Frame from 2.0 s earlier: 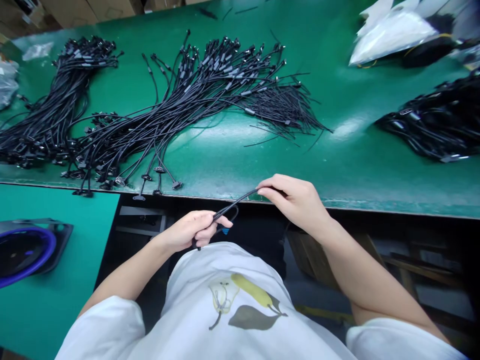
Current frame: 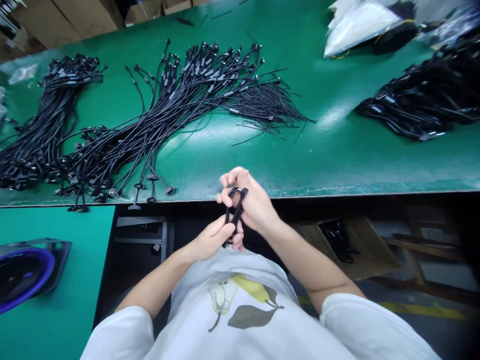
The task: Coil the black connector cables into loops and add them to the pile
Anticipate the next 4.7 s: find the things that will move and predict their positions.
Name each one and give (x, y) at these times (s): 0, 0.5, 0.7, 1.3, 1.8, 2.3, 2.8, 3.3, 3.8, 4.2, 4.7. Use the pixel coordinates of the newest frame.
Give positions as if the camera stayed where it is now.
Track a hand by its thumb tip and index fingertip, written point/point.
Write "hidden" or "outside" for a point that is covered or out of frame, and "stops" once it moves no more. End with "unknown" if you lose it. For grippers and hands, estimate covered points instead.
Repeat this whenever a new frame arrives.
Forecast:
black connector cable: (235, 210) (230, 222) (229, 220) (231, 215) (239, 193) (210, 159) (227, 168) (219, 198) (210, 169) (212, 198) (228, 166)
left hand: (233, 220)/(237, 224) (229, 223)/(223, 235) (230, 223)/(223, 231) (238, 203)/(239, 223) (237, 189)/(233, 205) (211, 167)/(216, 173) (217, 182)/(225, 174) (223, 199)/(223, 208) (211, 188)/(224, 178) (195, 174)/(228, 195) (225, 185)/(222, 163)
right hand: (251, 164)/(235, 181) (230, 232)/(240, 224) (231, 225)/(242, 222) (244, 215)/(242, 208) (239, 174)/(242, 174) (251, 125)/(253, 127) (226, 186)/(224, 186) (224, 197)/(228, 196) (218, 184)/(221, 190) (223, 191)/(225, 198) (229, 172)/(234, 187)

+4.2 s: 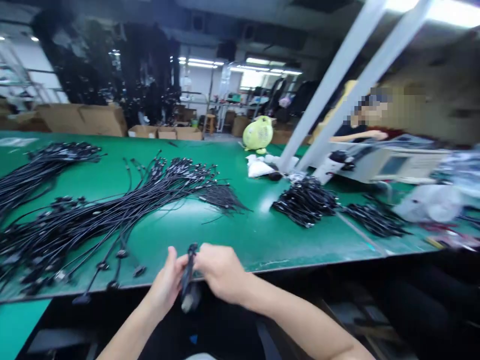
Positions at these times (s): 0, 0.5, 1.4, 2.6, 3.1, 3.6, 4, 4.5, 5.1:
black connector cable: (189, 272) (202, 242) (212, 246) (293, 207) hidden hidden hidden hidden hidden
left hand: (178, 247)/(202, 269) (200, 258)/(197, 239) (209, 246)/(215, 253) (220, 265)/(226, 264) (217, 267)/(224, 265) (155, 247)/(162, 235) (33, 204)/(40, 203) (48, 235)/(62, 240) (45, 239)/(67, 244)
right hand: (199, 264)/(200, 272) (203, 247)/(207, 261) (219, 238)/(207, 232) (286, 210)/(292, 199) (276, 189)/(286, 189) (253, 202)/(250, 192) (184, 209)/(181, 208) (136, 133)/(130, 138) (211, 169)/(208, 169)

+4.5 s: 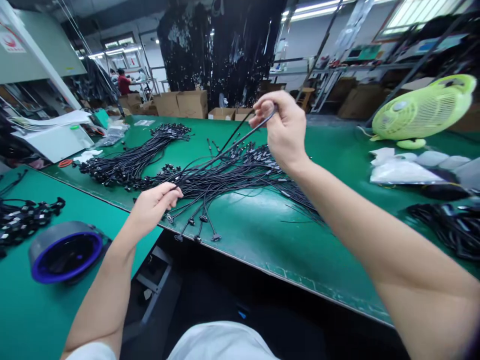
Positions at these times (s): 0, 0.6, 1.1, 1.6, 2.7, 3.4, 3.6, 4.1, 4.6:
black connector cable: (229, 143) (230, 142) (273, 252) (230, 212) (269, 274) (278, 270) (284, 296) (290, 291) (296, 285)
left hand: (178, 189)/(182, 195) (176, 192)/(184, 199) (246, 240)/(256, 257) (214, 216)/(221, 201) (285, 308)/(277, 304) (282, 276)/(278, 301) (287, 282)/(279, 308) (296, 311)/(290, 328) (297, 280)/(288, 297)
right hand: (259, 109)/(246, 116) (330, 160)/(322, 160) (290, 232)/(294, 232) (316, 257)/(313, 260) (289, 259)/(266, 263) (298, 276)/(281, 257) (288, 300)/(273, 278) (296, 316)/(301, 319) (303, 286)/(300, 284)

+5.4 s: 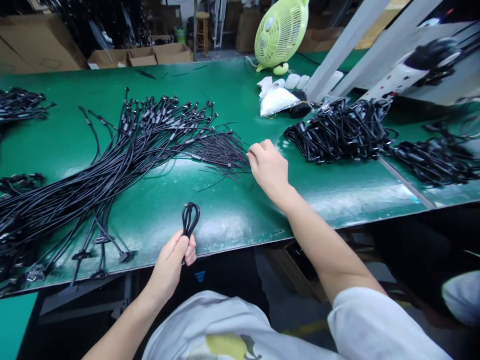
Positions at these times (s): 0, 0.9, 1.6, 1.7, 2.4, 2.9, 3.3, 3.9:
black connector cable: (189, 224) (194, 235) (216, 249) (216, 251) (208, 250) (189, 260) (176, 279) (193, 266)
black twist tie: hidden (187, 242) hidden hidden hidden hidden (178, 266) (194, 261)
left hand: (190, 233)/(192, 247) (193, 246)/(202, 235) (204, 275)/(208, 279) (203, 276)/(211, 277) (204, 284)/(213, 267) (186, 255)/(201, 263) (158, 251)/(190, 256) (183, 277)/(196, 265)
right hand: (251, 154)/(250, 156) (213, 243)/(217, 250) (208, 283)/(207, 276) (207, 284)/(209, 275) unknown

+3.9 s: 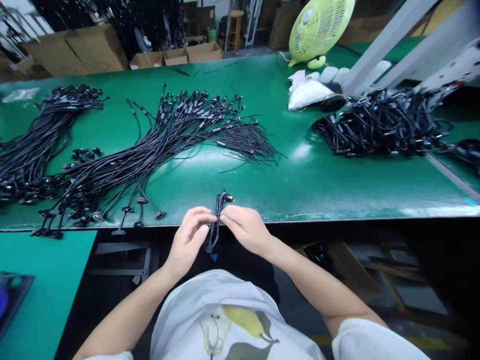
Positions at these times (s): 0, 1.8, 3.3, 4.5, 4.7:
black connector cable: hidden hidden (133, 174) (202, 210) (199, 217)
left hand: (209, 225)/(219, 219) (88, 173)/(90, 170) (106, 216)/(120, 215) (193, 221)/(199, 232) (187, 211)/(195, 226)

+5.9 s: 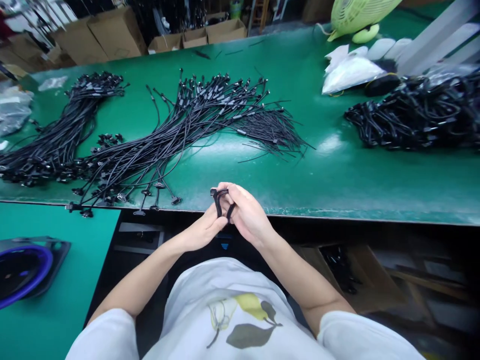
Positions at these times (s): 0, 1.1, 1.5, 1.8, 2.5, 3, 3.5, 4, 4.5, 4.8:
black connector cable: (223, 204) (223, 232) (230, 176) (232, 176) (247, 185) (234, 185) (219, 184) (227, 184) (230, 185) (228, 190)
left hand: (230, 218)/(233, 223) (244, 216)/(244, 233) (230, 184)/(229, 197) (232, 183)/(232, 194) (232, 200)/(239, 201) (229, 217)/(226, 223) (218, 206)/(226, 198) (211, 189)/(226, 207) (225, 208)/(222, 194) (232, 206)/(232, 186)
right hand: (230, 182)/(219, 191) (246, 221)/(248, 222) (290, 128)/(284, 133) (298, 123)/(294, 126) (236, 205)/(232, 206) (239, 215)/(241, 220) (225, 196)/(226, 203) (231, 184)/(232, 192) (233, 187)/(236, 196) (228, 191)/(234, 206)

